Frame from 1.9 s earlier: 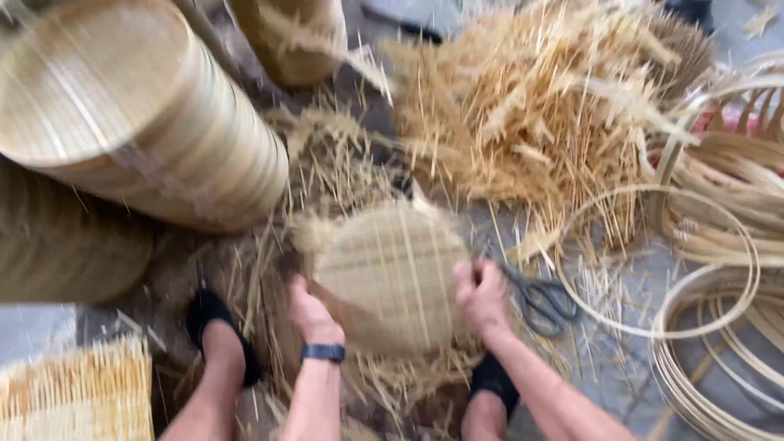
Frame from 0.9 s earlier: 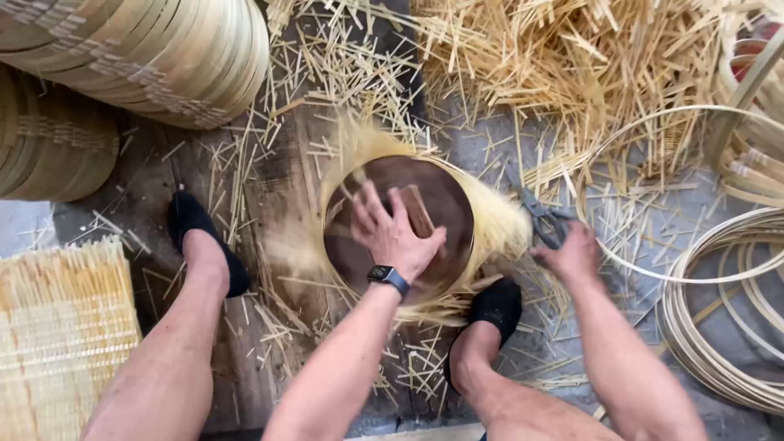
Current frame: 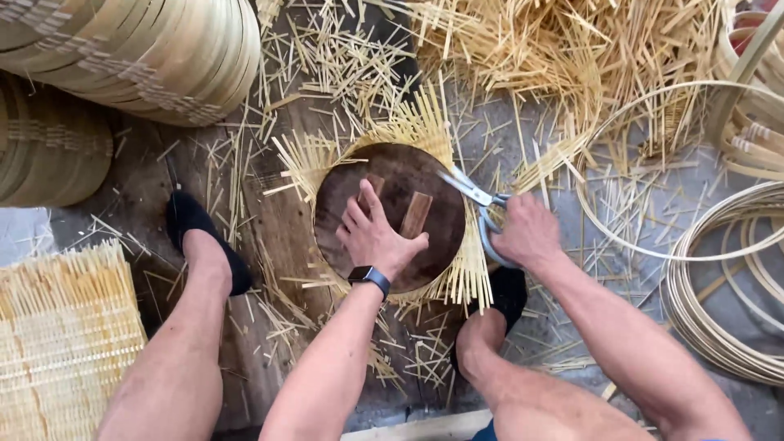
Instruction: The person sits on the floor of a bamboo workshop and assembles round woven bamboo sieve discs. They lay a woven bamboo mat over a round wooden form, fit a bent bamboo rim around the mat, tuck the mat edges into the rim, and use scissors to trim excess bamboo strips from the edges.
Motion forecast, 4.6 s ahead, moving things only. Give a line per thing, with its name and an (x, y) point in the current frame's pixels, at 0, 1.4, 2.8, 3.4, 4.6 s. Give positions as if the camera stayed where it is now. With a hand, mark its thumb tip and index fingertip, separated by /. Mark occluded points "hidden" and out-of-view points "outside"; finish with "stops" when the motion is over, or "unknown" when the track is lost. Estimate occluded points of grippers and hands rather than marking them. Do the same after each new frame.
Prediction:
round dark wooden form with two handles: (390, 217) (414, 225) (419, 222) (412, 226) (410, 221)
grey metal scissors: (485, 203) (480, 187) (494, 190) (487, 176) (484, 188)
left hand: (424, 240)/(361, 181) (438, 244)/(384, 185) (442, 253)/(431, 235) (426, 277)/(428, 248) (401, 267)/(425, 224)
right hand: (489, 229)/(516, 206) (503, 195)/(510, 186) (493, 202)/(522, 196) (498, 198)/(522, 181) (500, 198)/(512, 186)

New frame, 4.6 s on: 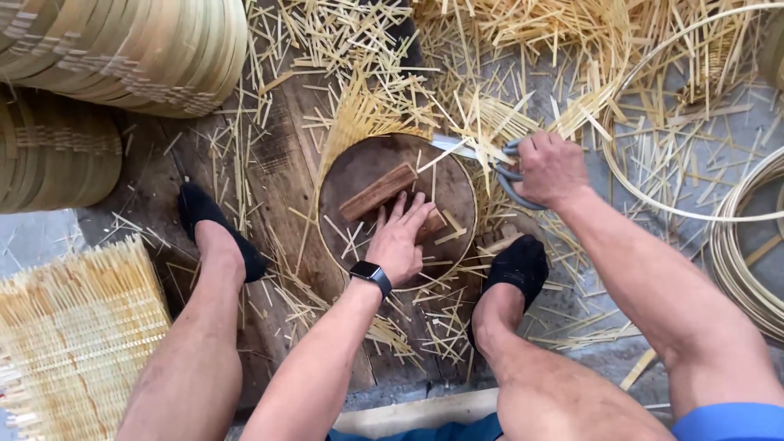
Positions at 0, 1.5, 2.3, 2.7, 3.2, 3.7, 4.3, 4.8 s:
round dark wooden form with two handles: (396, 211) (390, 212) (390, 218) (392, 226) (392, 226) (399, 259) (395, 233) (390, 235)
round woven bamboo sieve disc: (396, 211) (393, 210) (395, 217) (384, 224) (408, 240) (408, 255) (402, 231) (401, 231)
grey metal scissors: (494, 158) (501, 158) (499, 142) (536, 153) (553, 174) stops
left hand: (410, 249)/(432, 203) (442, 203)/(363, 184) (440, 242)/(383, 180) (419, 176)/(422, 117) (436, 98)/(422, 84) (438, 182)/(426, 175) (343, 190)/(335, 184) (332, 244)/(326, 256)
right hand: (513, 166)/(526, 152) (513, 166)/(525, 154) (520, 155)/(530, 155) (543, 188)/(571, 161) (469, 220)/(479, 208) (474, 223)/(478, 224) (476, 225)/(477, 223) (472, 231)/(478, 232)

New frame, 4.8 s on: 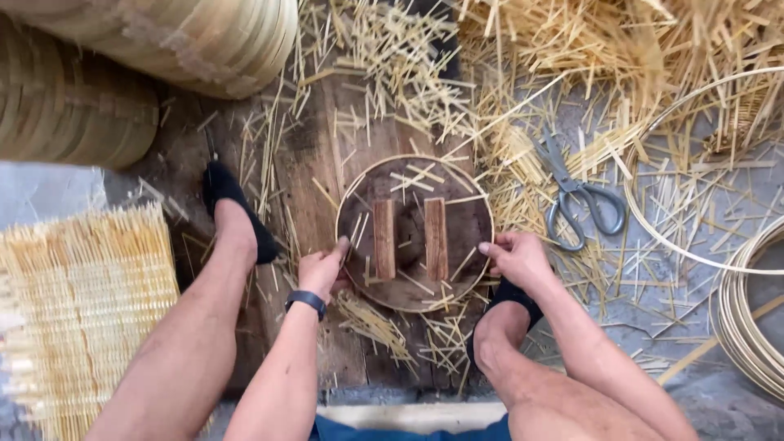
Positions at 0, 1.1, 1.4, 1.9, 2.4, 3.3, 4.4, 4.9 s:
round dark wooden form with two handles: (414, 234) (426, 221) (434, 198) (433, 222) (466, 273) hidden (389, 156) (389, 156)
round woven bamboo sieve disc: (414, 234) (424, 214) (420, 151) (443, 168) (382, 189) (399, 170) hidden hidden
left hand: (343, 236)/(335, 247) (383, 264)/(386, 259) (367, 241)/(357, 199) (411, 184)/(399, 167) (343, 160)/(350, 146) (314, 131)/(318, 144) outside outside
right hand: (483, 246)/(488, 248) (491, 245)/(493, 240) (437, 204)/(433, 193) (424, 217)/(414, 191) (507, 270)/(488, 245) (514, 262)/(512, 251) (493, 264)/(490, 258) (491, 264)/(489, 258)

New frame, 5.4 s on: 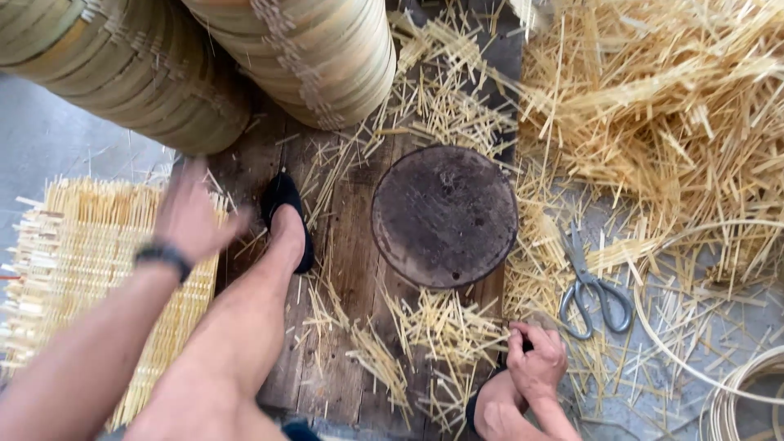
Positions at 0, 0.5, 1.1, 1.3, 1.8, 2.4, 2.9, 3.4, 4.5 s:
square woven bamboo mat: (104, 282) (127, 325) (85, 321) (172, 330) (434, 212) (447, 227) (442, 211) (448, 213) (444, 221)
left hand: (250, 170)/(215, 117) (265, 241)/(249, 199) (262, 264)/(260, 241) (284, 286)/(285, 257) (369, 334)/(376, 324) (406, 252)/(369, 219) (411, 247)/(377, 213) (454, 304)/(439, 312) (524, 355)/(512, 341)
right hand: (516, 335)/(514, 327) (516, 338)/(514, 332) (516, 342)/(512, 336) (514, 344)/(511, 337) (540, 320)/(539, 314) (533, 268)/(568, 250) (495, 253)/(519, 227) (507, 252)/(550, 230) outside

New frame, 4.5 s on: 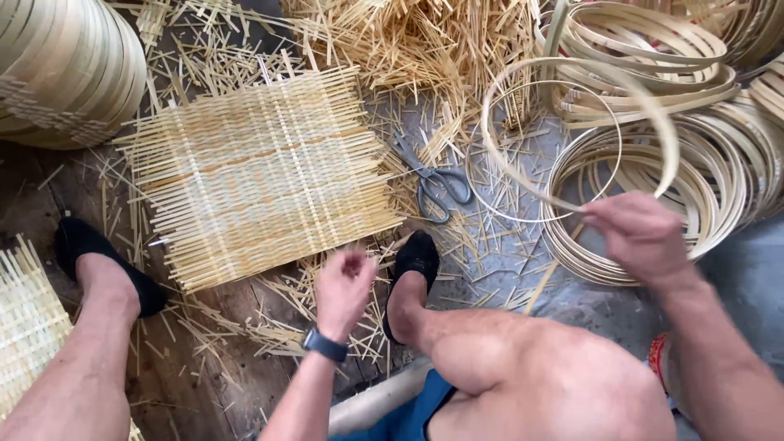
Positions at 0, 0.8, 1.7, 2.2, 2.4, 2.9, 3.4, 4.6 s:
bent bamboo rim hoop: (579, 137) (344, 392) (290, 260) (268, 219) (293, 265) (264, 195) (250, 182) (272, 182)
left hand: (374, 265)/(363, 260) (212, 314)/(279, 322) (112, 269)/(153, 274) (122, 257)/(149, 273) (143, 213)/(159, 244) (117, 225)/(161, 226) (169, 217)/(150, 194) (196, 211)/(191, 212)
right hand: (593, 221)/(586, 213) (269, 341)/(260, 329) (404, 168)/(382, 151) (403, 176)/(387, 156) (396, 182)/(380, 168) (375, 146)/(364, 131) (333, 171)/(331, 154) (346, 165)/(349, 161)

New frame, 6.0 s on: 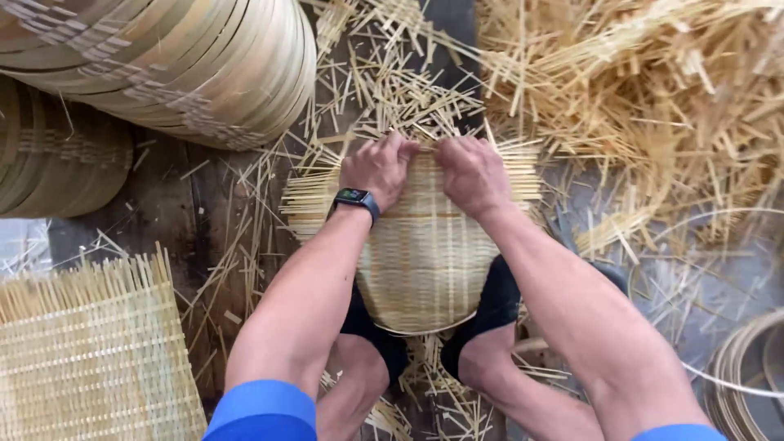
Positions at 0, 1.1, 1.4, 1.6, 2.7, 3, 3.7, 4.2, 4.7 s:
round dark wooden form with two handles: hidden hidden hidden hidden hidden (422, 296) (400, 268) (409, 289) (412, 284)
grey metal scissors: (588, 263) (588, 263) (588, 263) (588, 263) (588, 263) (588, 263) (554, 263) (553, 303) (512, 244)
square woven bamboo mat: (419, 233) (423, 239) (403, 253) (406, 253) (409, 255) (422, 297) (401, 269) (409, 290) (413, 285)
bent bamboo rim hoop: (419, 238) (425, 239) (408, 251) (410, 253) (409, 254) (422, 296) (400, 268) (409, 289) (412, 284)
left hand: (414, 140)/(403, 143) (350, 150)/(334, 129) (322, 186)/(322, 204) (322, 189)/(325, 206) (289, 253)/(311, 246) (298, 271)/(315, 261) (445, 280)/(377, 230) (445, 309)/(385, 251) (445, 309)/(386, 249)
right hand: (445, 155)/(439, 152) (369, 141)/(371, 136) (326, 182)/(363, 171) (333, 185)/(384, 180) (507, 257)/(511, 250) (568, 263)/(518, 257) (552, 298)/(577, 275) (542, 318)/(567, 313) (517, 259)/(539, 248)

